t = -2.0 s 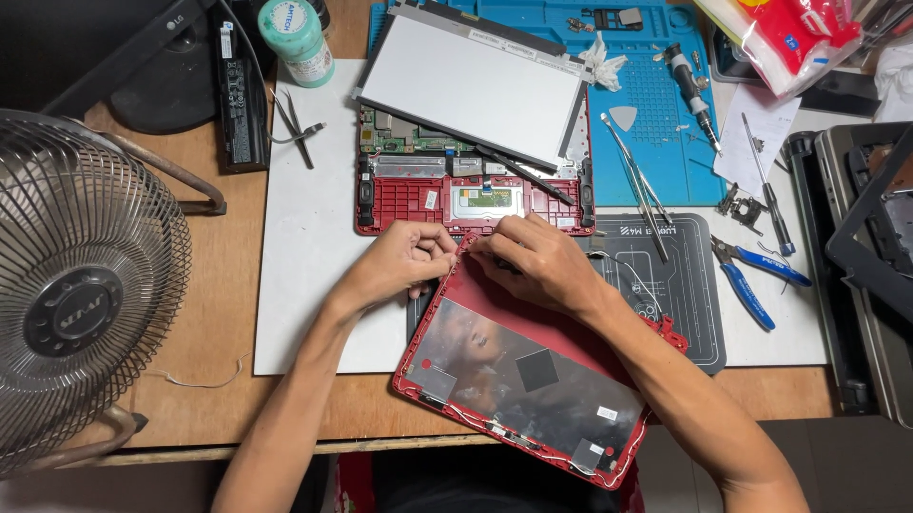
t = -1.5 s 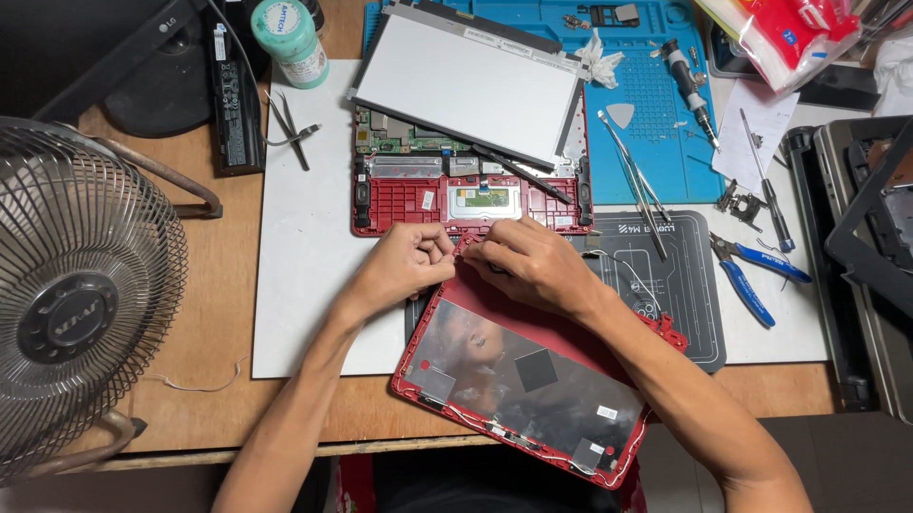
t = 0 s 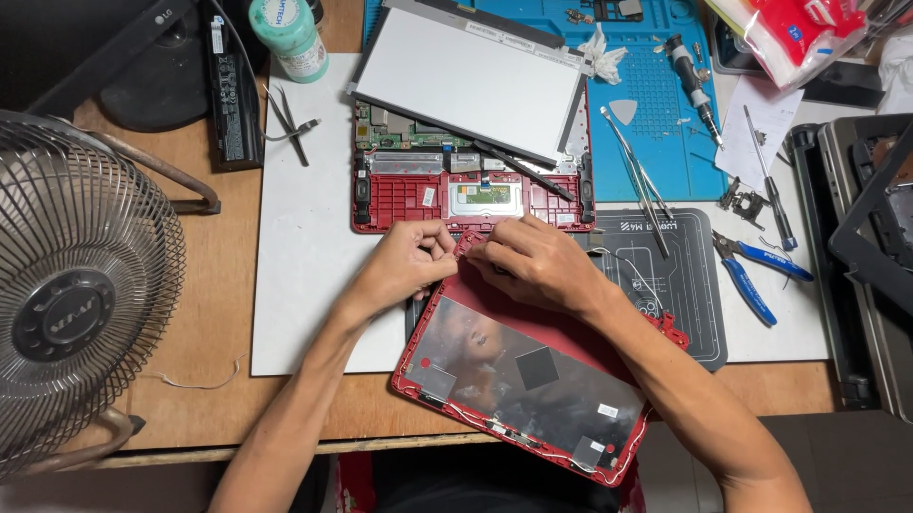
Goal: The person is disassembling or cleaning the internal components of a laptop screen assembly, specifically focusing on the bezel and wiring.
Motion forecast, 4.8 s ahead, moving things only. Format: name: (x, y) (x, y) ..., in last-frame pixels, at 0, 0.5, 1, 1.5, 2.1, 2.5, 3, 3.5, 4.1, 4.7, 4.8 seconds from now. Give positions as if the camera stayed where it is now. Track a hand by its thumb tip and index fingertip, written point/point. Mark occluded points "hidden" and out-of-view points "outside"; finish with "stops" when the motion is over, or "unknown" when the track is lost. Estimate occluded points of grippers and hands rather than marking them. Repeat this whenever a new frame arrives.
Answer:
red laptop screen back cover with wiring: (531, 362) (531, 361) (530, 360) (534, 348) (535, 348) (535, 348) (535, 350) (533, 353) (575, 248) (555, 287) (548, 309)
left hand: (462, 266)/(455, 264) (446, 272)/(459, 258) (446, 270)/(459, 256) (450, 290)/(479, 238) (452, 291)/(481, 241) (454, 292)/(482, 240) (459, 278)/(481, 233) (476, 260)/(491, 246) (429, 211)/(431, 192) (441, 219)/(447, 196) (442, 223)/(450, 200)
right hand: (482, 261)/(480, 255) (477, 285)/(474, 275) (478, 279)/(483, 273) (512, 261)/(498, 258) (510, 261)/(504, 259) (512, 248)/(509, 247) (509, 223)/(502, 219) (495, 218)/(500, 197) (815, 214)/(833, 186) (727, 269)/(721, 270) (813, 249)/(801, 243)

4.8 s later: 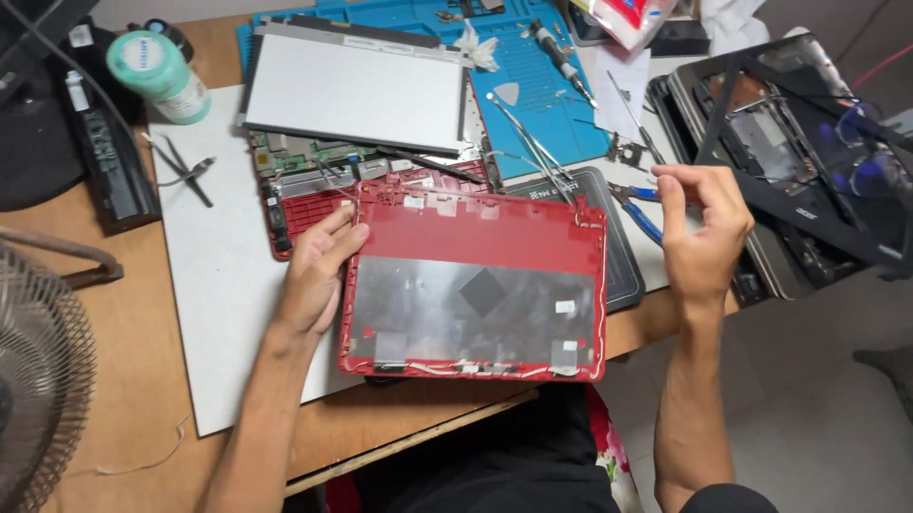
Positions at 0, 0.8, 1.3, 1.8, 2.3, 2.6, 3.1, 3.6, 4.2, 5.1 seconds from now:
red laptop screen back cover with wiring: (478, 285) (429, 363) (425, 357) (434, 351) stops
black plastic spudger: (431, 165) (431, 165) (425, 160) (505, 173) (481, 199) (492, 191) (470, 215) (467, 207) stops
left hand: (357, 229)/(359, 206) (386, 252)/(407, 230) (413, 245)/(428, 235) (413, 244)/(412, 249) (407, 246)/(406, 242) (400, 249)/(405, 248) (399, 252)/(413, 243) (405, 249)/(414, 245) stops
right hand: (667, 172)/(658, 170) (472, 184)/(465, 171) (476, 173)/(464, 162) (473, 181)/(474, 175) (448, 221)/(447, 212) (455, 215)/(456, 205) (444, 231)/(441, 225) stops

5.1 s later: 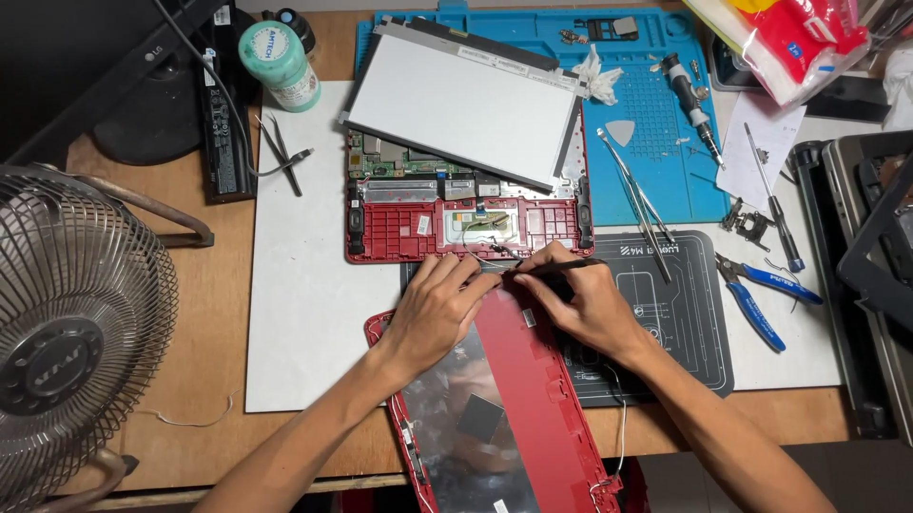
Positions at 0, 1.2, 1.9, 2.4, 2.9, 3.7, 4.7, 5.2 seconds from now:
black plastic spudger: (552, 266) (554, 267) (552, 274) (559, 259) (559, 256) (561, 255) (552, 260) (612, 196)
right hand: (524, 281)/(521, 274) (525, 281)/(523, 274) (522, 281)/(520, 273) (522, 273)/(523, 266) (521, 270)/(520, 263) (567, 255)/(553, 272) (542, 258)/(538, 248) (620, 212)/(617, 197)

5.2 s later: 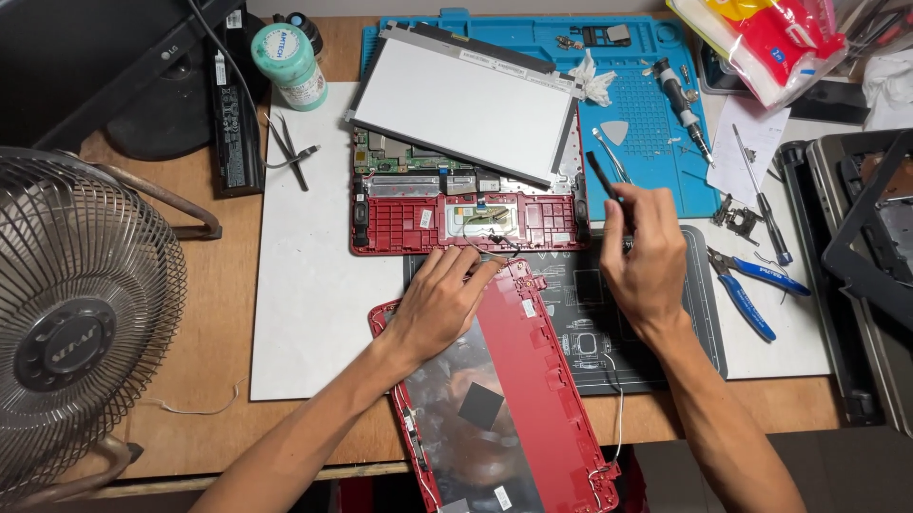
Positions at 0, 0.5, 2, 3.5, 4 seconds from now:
black plastic spudger: (608, 187) (606, 206) (591, 204) stops
right hand: (616, 202)/(612, 189) (603, 222)/(607, 195) (529, 275)/(546, 269) (557, 245)/(547, 245) (549, 269)/(548, 270)

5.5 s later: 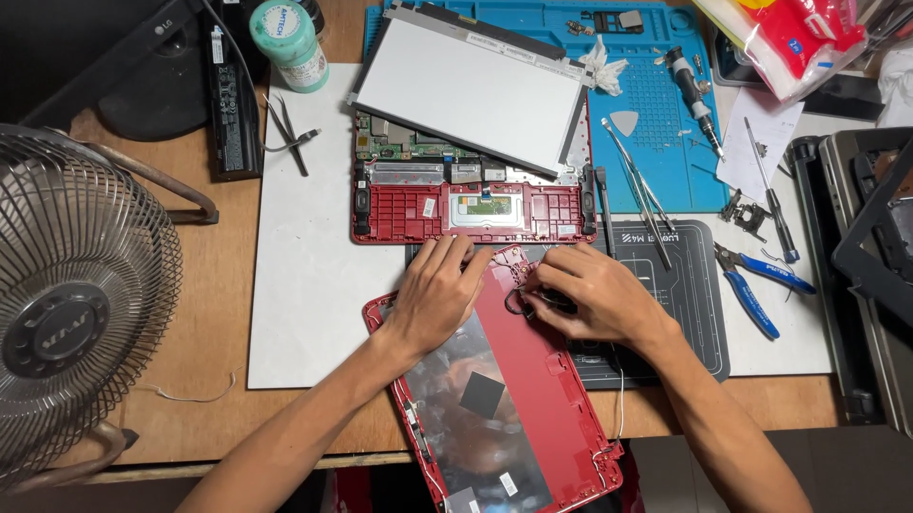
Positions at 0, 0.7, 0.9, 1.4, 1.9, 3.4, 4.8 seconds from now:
black plastic spudger: (605, 209) (605, 209) (605, 209) (605, 209) (601, 205) (518, 226) (530, 226)
right hand: (530, 301)/(550, 295) (539, 273)/(541, 268) (539, 262)/(540, 257) (561, 247)/(568, 248) (604, 235)/(613, 205) (528, 249)/(532, 239) (525, 250)/(519, 250)

